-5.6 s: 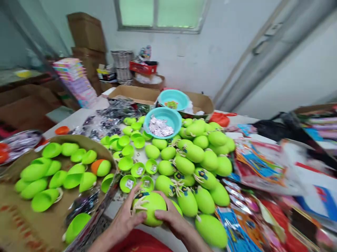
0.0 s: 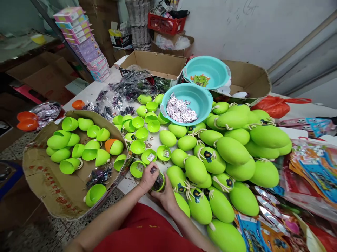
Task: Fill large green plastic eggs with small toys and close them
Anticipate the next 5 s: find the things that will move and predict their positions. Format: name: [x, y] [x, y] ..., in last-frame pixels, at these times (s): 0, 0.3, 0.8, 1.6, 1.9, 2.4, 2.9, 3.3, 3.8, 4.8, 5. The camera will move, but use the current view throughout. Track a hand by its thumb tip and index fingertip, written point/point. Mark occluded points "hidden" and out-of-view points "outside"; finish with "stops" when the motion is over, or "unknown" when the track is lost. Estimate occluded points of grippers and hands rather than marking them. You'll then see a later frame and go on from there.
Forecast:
clear bag of dark toy parts: [157, 179] [159, 178] [159, 182] [180, 154] [182, 157] [161, 174] hidden hidden hidden hidden hidden
green egg bottom half: [160, 183] [162, 182] [155, 190] [179, 156] [181, 161] [156, 188] [153, 184] [159, 188] [162, 184] [157, 189] [159, 187]
green egg top half with sticker and cord: [142, 134] [142, 134] [142, 134] [153, 122] [158, 141] [149, 156] [148, 177] stops
left hand: [158, 169]/[157, 170] [161, 172]/[161, 171] [162, 172]/[169, 175] [158, 127]/[157, 129] [154, 128]/[153, 132] [151, 152]/[147, 146] [153, 185]/[154, 167] [152, 184]/[153, 164] [153, 183]/[153, 165] [152, 175]/[153, 167] [153, 176]/[153, 167]
right hand: [150, 192]/[161, 173] [153, 190]/[157, 169] [154, 196]/[152, 173] [176, 162]/[179, 149] [187, 169]/[173, 149] [162, 191]/[154, 166] [148, 191]/[147, 170] [158, 188]/[150, 167] [150, 201]/[155, 160] [151, 196]/[147, 171] [151, 189]/[148, 168]

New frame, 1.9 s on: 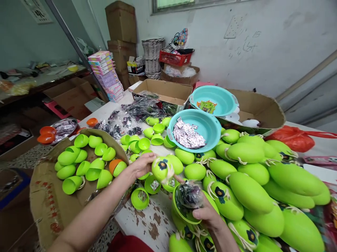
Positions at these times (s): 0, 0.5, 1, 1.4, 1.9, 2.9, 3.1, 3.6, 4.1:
clear bag of dark toy parts: [189, 195] [164, 216] hidden hidden hidden hidden hidden hidden hidden
green egg bottom half: [187, 206] [158, 242] [155, 230] [162, 239] [165, 234] [160, 241] [161, 239] [165, 249] [171, 227]
green egg top half with sticker and cord: [163, 169] [152, 187] [150, 215] [150, 214] [151, 216] [150, 216] [150, 216] [151, 223] [155, 206]
left hand: [160, 156]/[159, 159] [155, 185]/[152, 175] [155, 230]/[157, 203] [154, 228]/[156, 199] [155, 230]/[156, 201] [155, 218]/[156, 204] [155, 218]/[156, 203] [157, 214]/[155, 206] [161, 210]/[159, 190]
right hand: [195, 214]/[179, 183] [165, 242]/[157, 203] [149, 236]/[149, 205] [161, 236]/[153, 203] outside/[159, 195] [152, 247]/[150, 208] [153, 237]/[150, 203] outside/[162, 206] [169, 216]/[165, 193]

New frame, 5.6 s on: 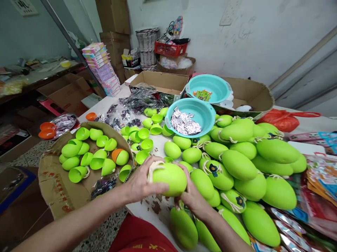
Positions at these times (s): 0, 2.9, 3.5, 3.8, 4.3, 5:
green egg bottom half: [178, 180] hidden [275, 166] stops
green egg top half with sticker and cord: [161, 178] hidden [258, 159] stops
clear bag of dark toy parts: [104, 185] [88, 173] [112, 206] [135, 218] [140, 212] [140, 183]
left hand: [169, 187]/[164, 161] [83, 181]/[81, 171] [127, 202]/[124, 200] [145, 210]/[137, 193] [142, 200]/[137, 199] [146, 180]/[145, 182]
right hand: [171, 195]/[174, 166] [143, 210]/[153, 189] [143, 182]/[131, 183] [143, 189]/[138, 195] unknown

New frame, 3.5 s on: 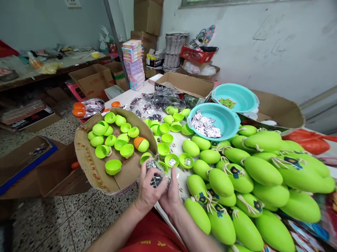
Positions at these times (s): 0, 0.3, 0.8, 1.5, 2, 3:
clear bag of dark toy parts: [155, 175] [169, 190] [168, 190] [163, 170] [171, 179] [198, 171]
green egg bottom half: [146, 159] [146, 159] [146, 159] [166, 170] [175, 181] [195, 175]
left hand: [164, 177]/[159, 175] [175, 188]/[167, 173] [169, 181]/[164, 179] [166, 169]/[165, 169] [174, 176]/[173, 171] [177, 142]/[177, 143]
right hand: [174, 165]/[161, 165] [173, 171]/[165, 177] unknown

